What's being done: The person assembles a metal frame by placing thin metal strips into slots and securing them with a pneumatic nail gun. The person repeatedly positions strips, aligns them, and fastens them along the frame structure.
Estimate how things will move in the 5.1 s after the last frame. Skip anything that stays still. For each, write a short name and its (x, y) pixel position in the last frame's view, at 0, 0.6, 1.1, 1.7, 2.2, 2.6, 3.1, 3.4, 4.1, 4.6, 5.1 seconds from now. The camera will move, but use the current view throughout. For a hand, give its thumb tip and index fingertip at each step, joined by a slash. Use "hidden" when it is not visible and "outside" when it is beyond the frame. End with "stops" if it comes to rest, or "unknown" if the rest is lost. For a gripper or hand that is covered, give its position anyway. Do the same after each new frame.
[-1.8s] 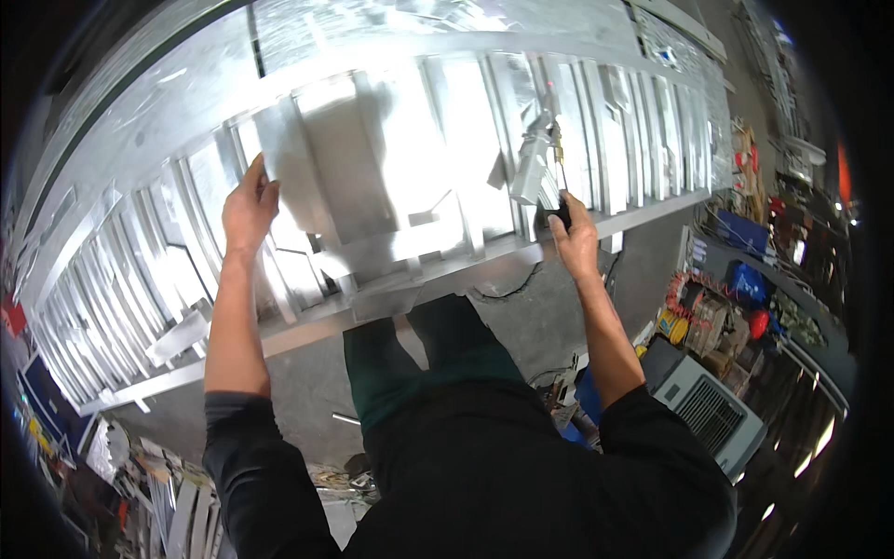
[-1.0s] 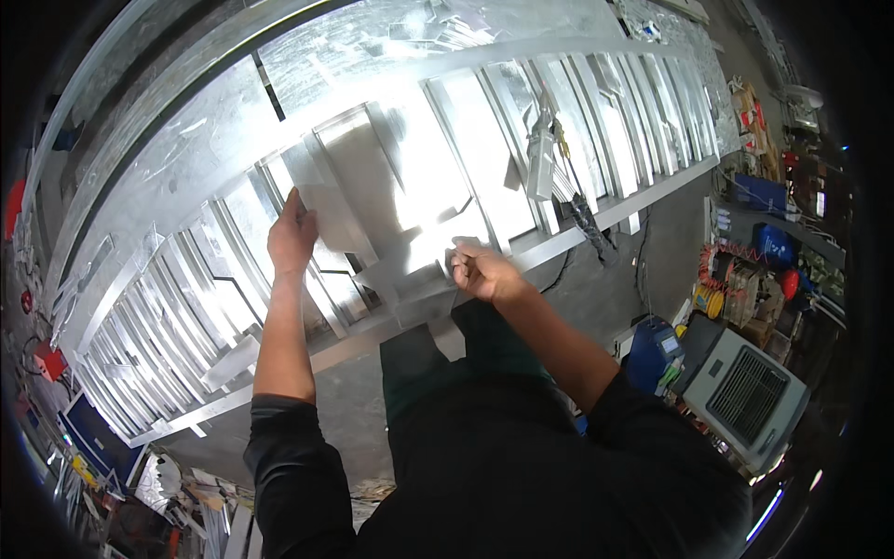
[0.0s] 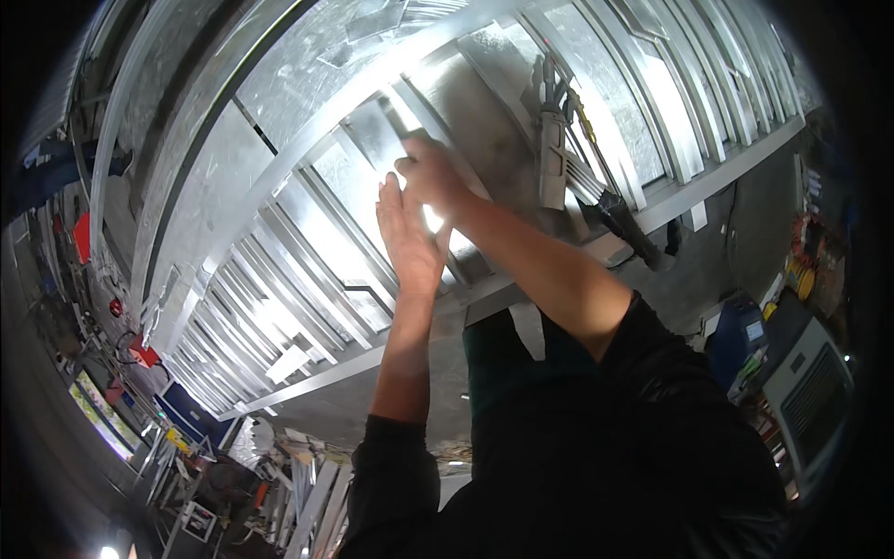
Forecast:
long flat metal strip: (416, 168) (407, 162) (392, 161) (384, 159) (380, 160) (380, 161) (359, 164) (346, 165) stops
left hand: (444, 222)/(409, 177) (444, 209)/(408, 179) (435, 210)/(401, 185) (431, 209)/(398, 185) (432, 211)/(403, 186) (433, 211)/(403, 186) (407, 220)/(363, 204) (394, 231)/(360, 217) (390, 234)/(370, 220) (385, 233)/(373, 221) (387, 235)/(365, 221)
right hand: (398, 156)/(401, 149) (394, 165)/(391, 152) (388, 169)/(385, 152) (384, 174)/(383, 153) (387, 174)/(384, 155) (388, 173)/(384, 154) (384, 171)/(377, 161) (382, 170)/(374, 169) stops

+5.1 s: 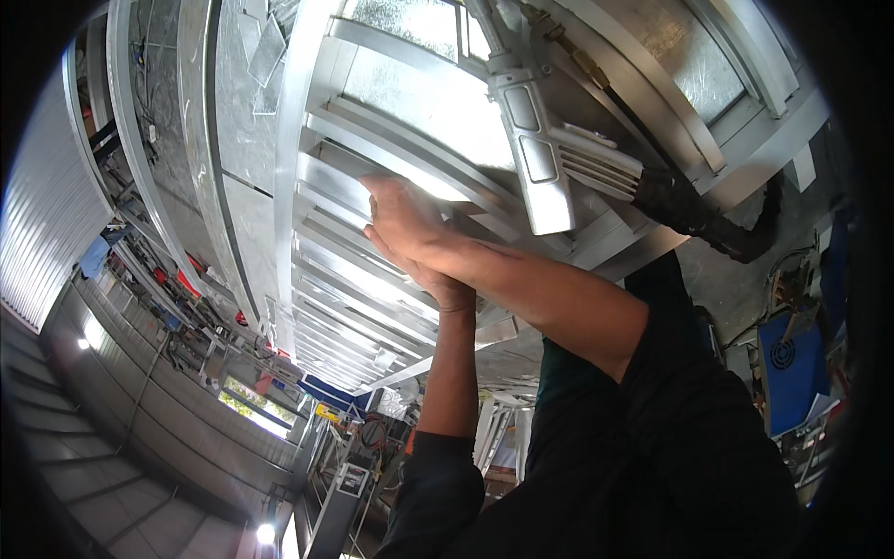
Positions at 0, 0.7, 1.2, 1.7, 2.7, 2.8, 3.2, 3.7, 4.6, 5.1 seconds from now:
silver welding gun with black hose: (535, 147) (535, 147) (585, 31) (620, 6) (373, 99) (373, 98) (373, 89) (373, 94) (386, 131) (489, 300)
long flat metal strip: (352, 189) (361, 200) (366, 179) (363, 160) (367, 173) (367, 173) (365, 174) (364, 177) (364, 173) (376, 174)
left hand: (418, 244)/(398, 228) (457, 208)/(407, 198) (452, 176)/(399, 175) (446, 161)/(393, 161) (453, 178)/(399, 174) (452, 178)/(398, 174) (453, 180)/(400, 172) stops
right hand: (373, 205)/(370, 198) (463, 267)/(442, 235) (634, 103)/(620, 23) (683, 84)/(660, 44) (392, 152)/(363, 106) (391, 150)/(362, 106) (388, 137)/(367, 97) (384, 139)/(371, 102) (408, 198)/(388, 134) (522, 415)/(517, 318)

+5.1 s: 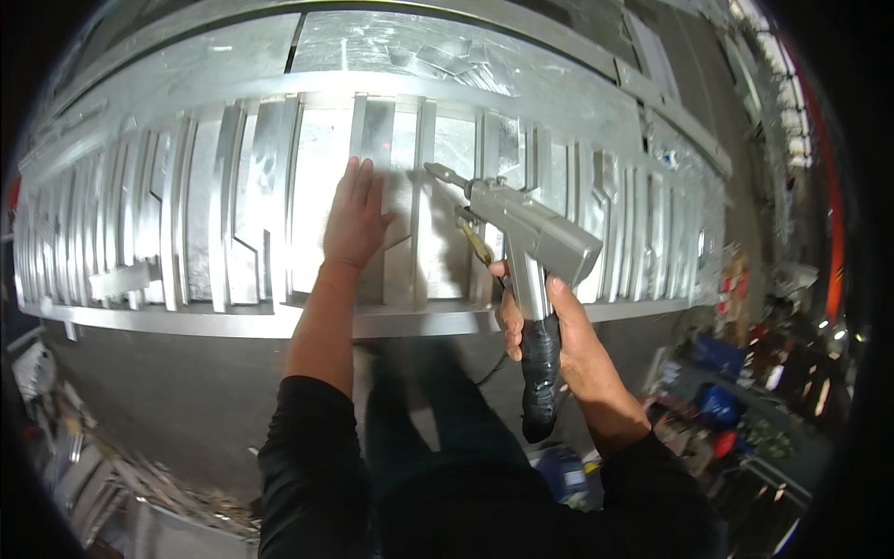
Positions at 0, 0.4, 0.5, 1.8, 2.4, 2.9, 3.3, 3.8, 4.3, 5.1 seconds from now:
silver welding gun with black hose: (531, 231) (455, 164) (448, 163) (444, 160) (479, 198) (500, 271) (458, 282) (450, 275) (442, 273) (436, 266)
long flat metal strip: (374, 154) (338, 153) (335, 153) (340, 150) (340, 151) (329, 155) (324, 162) stops
left hand: (387, 215)/(378, 176) (371, 221)/(368, 182) (368, 224)/(366, 183) (364, 224)/(364, 181) (365, 227)/(365, 182) (352, 237)/(310, 192) (324, 233)/(297, 217) (330, 232)/(308, 240) (327, 233)/(303, 227) (327, 234)/(304, 228)
right hand: (558, 264)/(491, 265) (478, 192)/(418, 190) (471, 191)/(412, 192) (460, 185)/(408, 193) (502, 228)/(442, 224) (527, 299)/(461, 290) (474, 315)/(434, 306) (466, 305)/(424, 298) (458, 304)/(416, 297) (452, 295)/(409, 293)

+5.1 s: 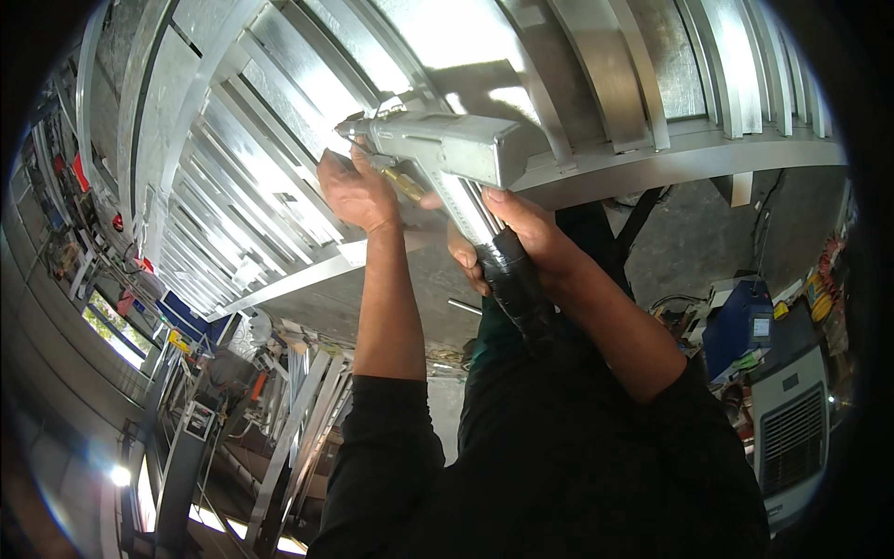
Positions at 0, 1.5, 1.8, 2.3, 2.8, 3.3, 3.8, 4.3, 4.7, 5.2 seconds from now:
silver welding gun with black hose: (447, 150) (462, 170) (699, 47) outside outside outside outside outside outside outside
short angled metal plate: (366, 252) (366, 252) (366, 252) (366, 252) (366, 252) (341, 251) (316, 254) (307, 256) (305, 258) (298, 265)
left hand: (354, 145)/(332, 153) (367, 143)/(356, 164) (375, 133)/(363, 157) (393, 124)/(371, 138) (383, 157)/(347, 140) (381, 251)/(359, 231) (340, 263)/(311, 243) (332, 261)/(304, 243) (332, 263)/(304, 245) (354, 206)/(371, 193)
right hand: (486, 183)/(424, 204) (514, 216)/(449, 223) (685, 122)/(660, 84) (630, 12)/(671, 1) (607, 6)/outside (609, 19)/outside (613, 18)/outside unknown

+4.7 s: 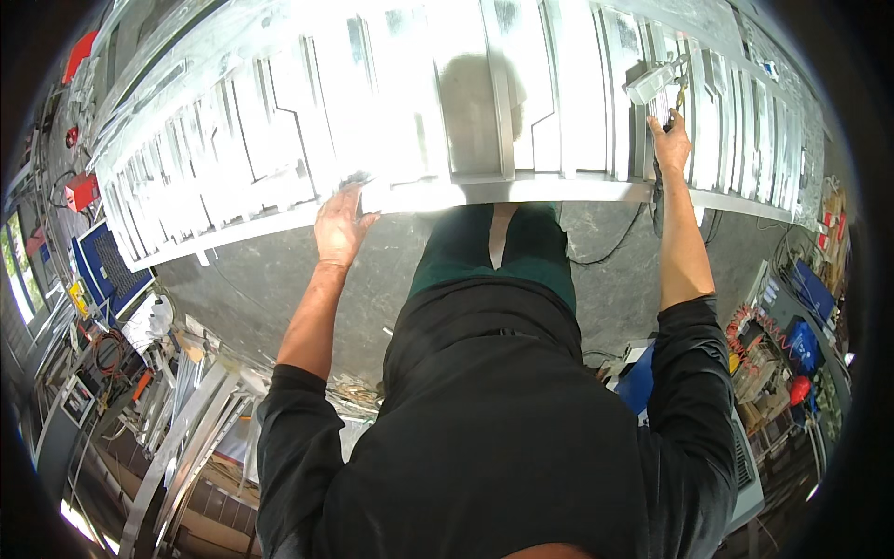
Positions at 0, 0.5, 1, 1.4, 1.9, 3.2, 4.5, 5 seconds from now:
silver welding gun with black hose: (652, 82) (648, 82) (648, 83) (651, 81) (669, 87) (679, 89) (569, 227) (561, 204)
left hand: (372, 215)/(356, 184) (466, 156)/(472, 156) (528, 145)/(530, 137) (531, 145)/(530, 141) (551, 146)/(548, 140) (553, 151)/(552, 145) (566, 166)/(563, 162) (576, 169)/(567, 165)
right hand: (648, 115)/(671, 109) (644, 116)/(667, 110) (645, 117)/(668, 108) (646, 114)/(670, 108) (660, 116)/(683, 107) (671, 119)/(686, 108) (547, 260)/(562, 247) (543, 238)/(553, 235)

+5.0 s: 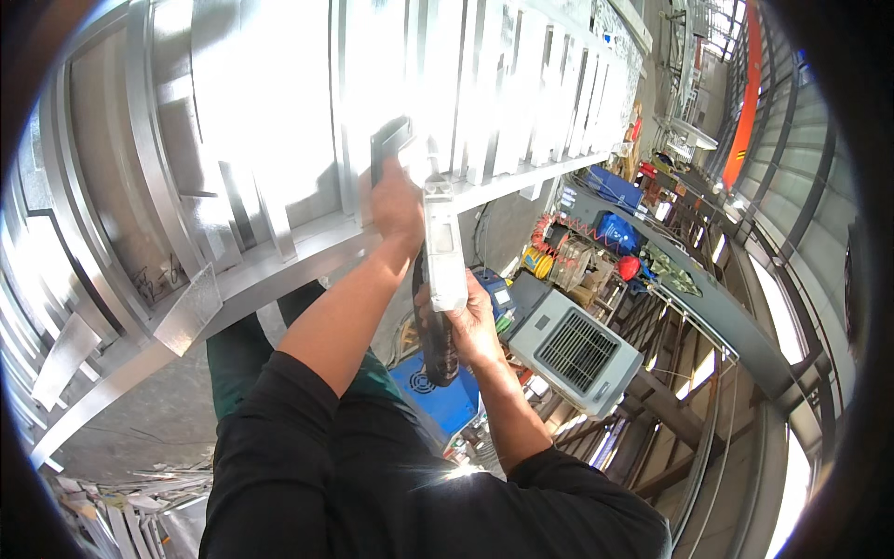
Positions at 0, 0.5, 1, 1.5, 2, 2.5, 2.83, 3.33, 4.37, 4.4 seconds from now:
silver welding gun with black hose: (443, 245) (442, 240) (435, 237) (428, 242) (430, 239) (458, 275) (423, 267) (423, 252) (436, 248) (436, 248)
left hand: (417, 175)/(401, 169) (418, 169)/(404, 167) (410, 175)/(402, 166) (406, 177)/(397, 167) (405, 181)/(396, 169) (399, 174)/(390, 159) (408, 165)/(387, 148) (388, 165)/(395, 159) (399, 169)/(395, 161) (397, 170)/(396, 160)
right hand: (448, 300)/(431, 274) (442, 289)/(429, 270) (434, 283)/(424, 266) (428, 284)/(423, 255) (432, 283)/(423, 256) (452, 330)/(447, 291) (422, 305)/(419, 275) (422, 292)/(414, 267) (436, 291)/(417, 259) (435, 290)/(417, 259)

